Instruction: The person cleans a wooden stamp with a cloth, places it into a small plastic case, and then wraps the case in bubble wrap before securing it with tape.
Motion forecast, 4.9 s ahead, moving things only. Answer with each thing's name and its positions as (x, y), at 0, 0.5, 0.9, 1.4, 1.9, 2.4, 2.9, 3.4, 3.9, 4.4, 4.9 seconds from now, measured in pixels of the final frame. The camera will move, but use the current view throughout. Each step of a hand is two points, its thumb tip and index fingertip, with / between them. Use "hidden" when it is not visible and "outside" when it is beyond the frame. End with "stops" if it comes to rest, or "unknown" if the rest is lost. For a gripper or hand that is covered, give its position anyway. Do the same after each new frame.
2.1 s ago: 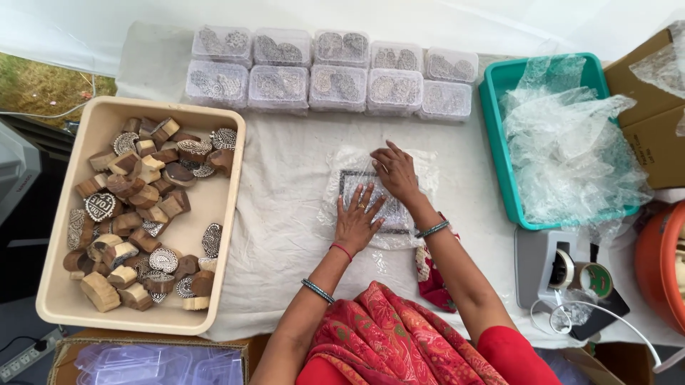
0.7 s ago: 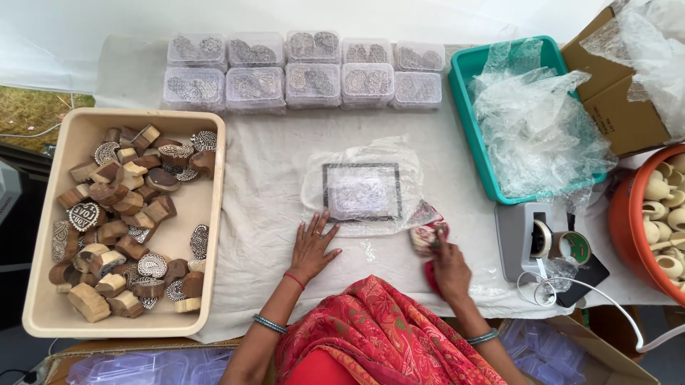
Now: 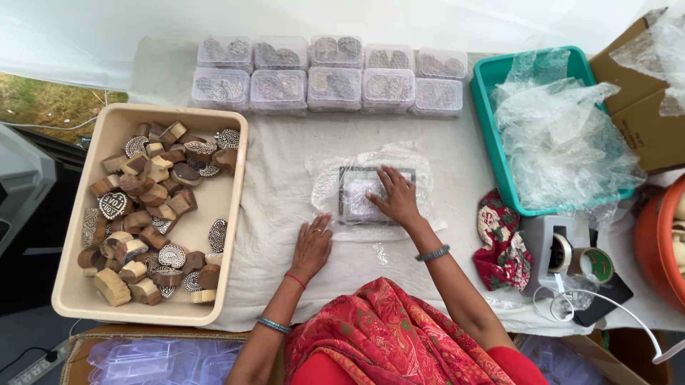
small clear plastic case with stamps: (370, 198) (376, 200) (377, 199) (377, 203) (379, 209) (380, 190) (381, 194) (377, 199) (381, 200) stops
bubble wrap sheet: (371, 192) (372, 200) (373, 195) (371, 197) (378, 211) (372, 197) (376, 193) (375, 201) (377, 201) stops
left hand: (330, 244)/(330, 236) (365, 215)/(361, 187) (373, 224)/(361, 179) (364, 224)/(363, 177) (365, 215)/(359, 177) (326, 196)/(328, 185) (373, 194)/(358, 158) (343, 202)/(350, 200) (367, 216)/(371, 197) (376, 237)/(371, 197) (358, 225)/(370, 201)
right hand: (367, 197)/(379, 169) (380, 213)/(400, 183) (380, 213)/(396, 176) (383, 231)/(391, 178) (395, 213)/(403, 188) (412, 195)/(420, 185) (390, 183)/(387, 148) (404, 201)/(397, 194) (409, 211)/(396, 195) (395, 230)/(402, 193) (399, 205)/(406, 204)

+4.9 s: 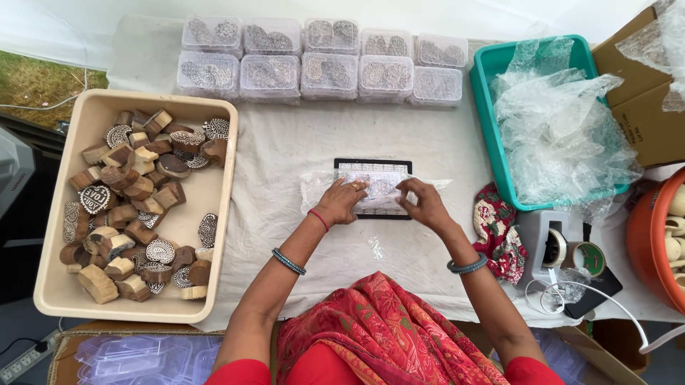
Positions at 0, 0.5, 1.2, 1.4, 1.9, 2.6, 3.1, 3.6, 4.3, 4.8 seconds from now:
left hand: (353, 220)/(366, 195) (360, 198)/(367, 186) (355, 195)/(362, 183) (355, 194)/(363, 182) (354, 194)/(362, 182) (355, 194)/(361, 181) (355, 194)/(361, 181) (354, 194)/(360, 181) (354, 193)/(361, 180) (363, 205)/(360, 186)
right hand: (395, 201)/(403, 200) (392, 181)/(398, 176) (409, 187)/(419, 168) (406, 198)/(415, 176) (418, 193)/(427, 182) (386, 206)/(387, 185) (392, 201)/(389, 182) (406, 196)/(415, 176) (393, 211)/(397, 199) (392, 189)/(397, 186)

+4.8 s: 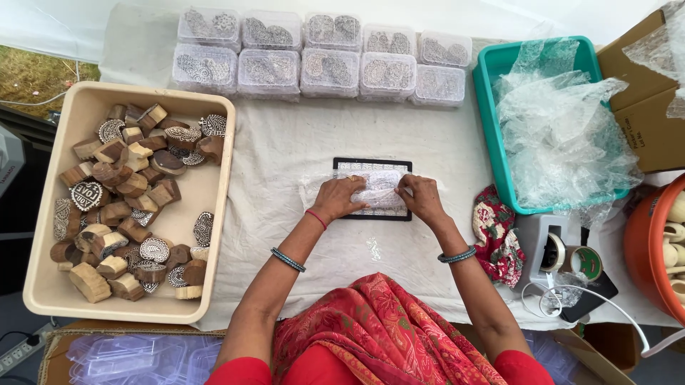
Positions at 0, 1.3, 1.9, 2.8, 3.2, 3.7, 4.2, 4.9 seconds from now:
left hand: (366, 205)/(363, 185) (339, 208)/(336, 185) (320, 191)/(317, 173) (362, 196)/(366, 178) (363, 196)/(364, 178) (363, 194)/(364, 179) (355, 196)/(372, 184) (358, 197)/(368, 187)
right hand: (396, 189)/(401, 186) (373, 195)/(376, 173) (375, 195)/(378, 172) (375, 195)/(379, 172) (389, 194)/(400, 170) (386, 211)/(388, 189) (379, 205)/(381, 187) (393, 205)/(398, 192)

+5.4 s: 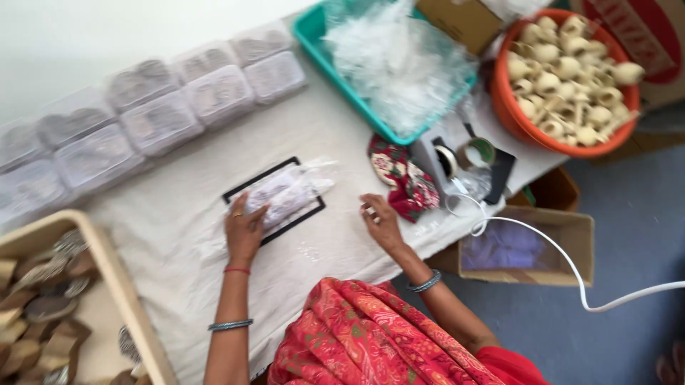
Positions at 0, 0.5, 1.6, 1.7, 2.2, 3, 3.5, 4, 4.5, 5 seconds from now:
white cable: (524, 226) (537, 233) (544, 222) (509, 206) stops
strip of clear tape: hidden hidden hidden hidden hidden (476, 200) (422, 209) (362, 219) (278, 198) (276, 198)
right hand: (364, 208)/(363, 196) (505, 192)/(510, 189) (482, 184)/(485, 181) (472, 181)/(475, 179) (472, 184)/(472, 185) (474, 199)/(476, 199) (483, 196)/(491, 197) (361, 222)/(366, 218) (285, 201)/(287, 199) (284, 198)/(285, 193)

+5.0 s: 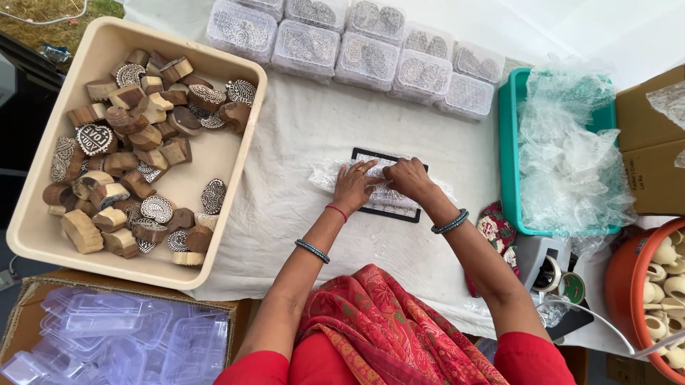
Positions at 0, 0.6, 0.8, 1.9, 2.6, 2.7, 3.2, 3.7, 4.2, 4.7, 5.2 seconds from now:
strip of clear tape: (383, 178) (395, 179) (399, 173) (397, 185) (398, 193) (397, 194) (399, 186) stops
left hand: (372, 190)/(386, 181) (374, 189)/(386, 182) (374, 189)/(386, 182) (375, 189)/(387, 183) (376, 190)/(387, 183) (376, 190)/(387, 182) (395, 189)/(401, 183) (399, 185)/(398, 184) (393, 175)/(392, 174) (398, 169)/(396, 167) (391, 183)/(389, 183)
right hand: (389, 183)/(394, 180) (400, 178)/(399, 175) (401, 170)/(405, 169) (402, 185)/(402, 182) (405, 191)/(404, 191) (404, 190)/(403, 190) stops

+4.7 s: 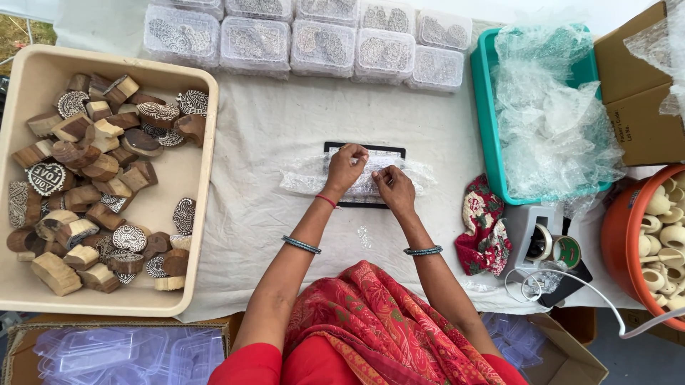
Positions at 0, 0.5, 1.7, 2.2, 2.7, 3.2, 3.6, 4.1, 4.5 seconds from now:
left hand: (368, 157)/(366, 156) (364, 172)/(362, 173) (355, 159)/(346, 136) (301, 207)/(297, 198) (302, 166)/(268, 150) (309, 168)/(319, 166) (303, 174)/(274, 164) (315, 170)/(307, 159) (338, 169)/(333, 154)
right hand: (372, 174)/(381, 180) (373, 176)/(381, 179) (363, 178)/(379, 179) (386, 175)/(387, 172) (338, 182)/(345, 163) (336, 181)/(334, 156) (335, 180)/(334, 169) (334, 183)/(333, 171) (344, 190)/(342, 164)

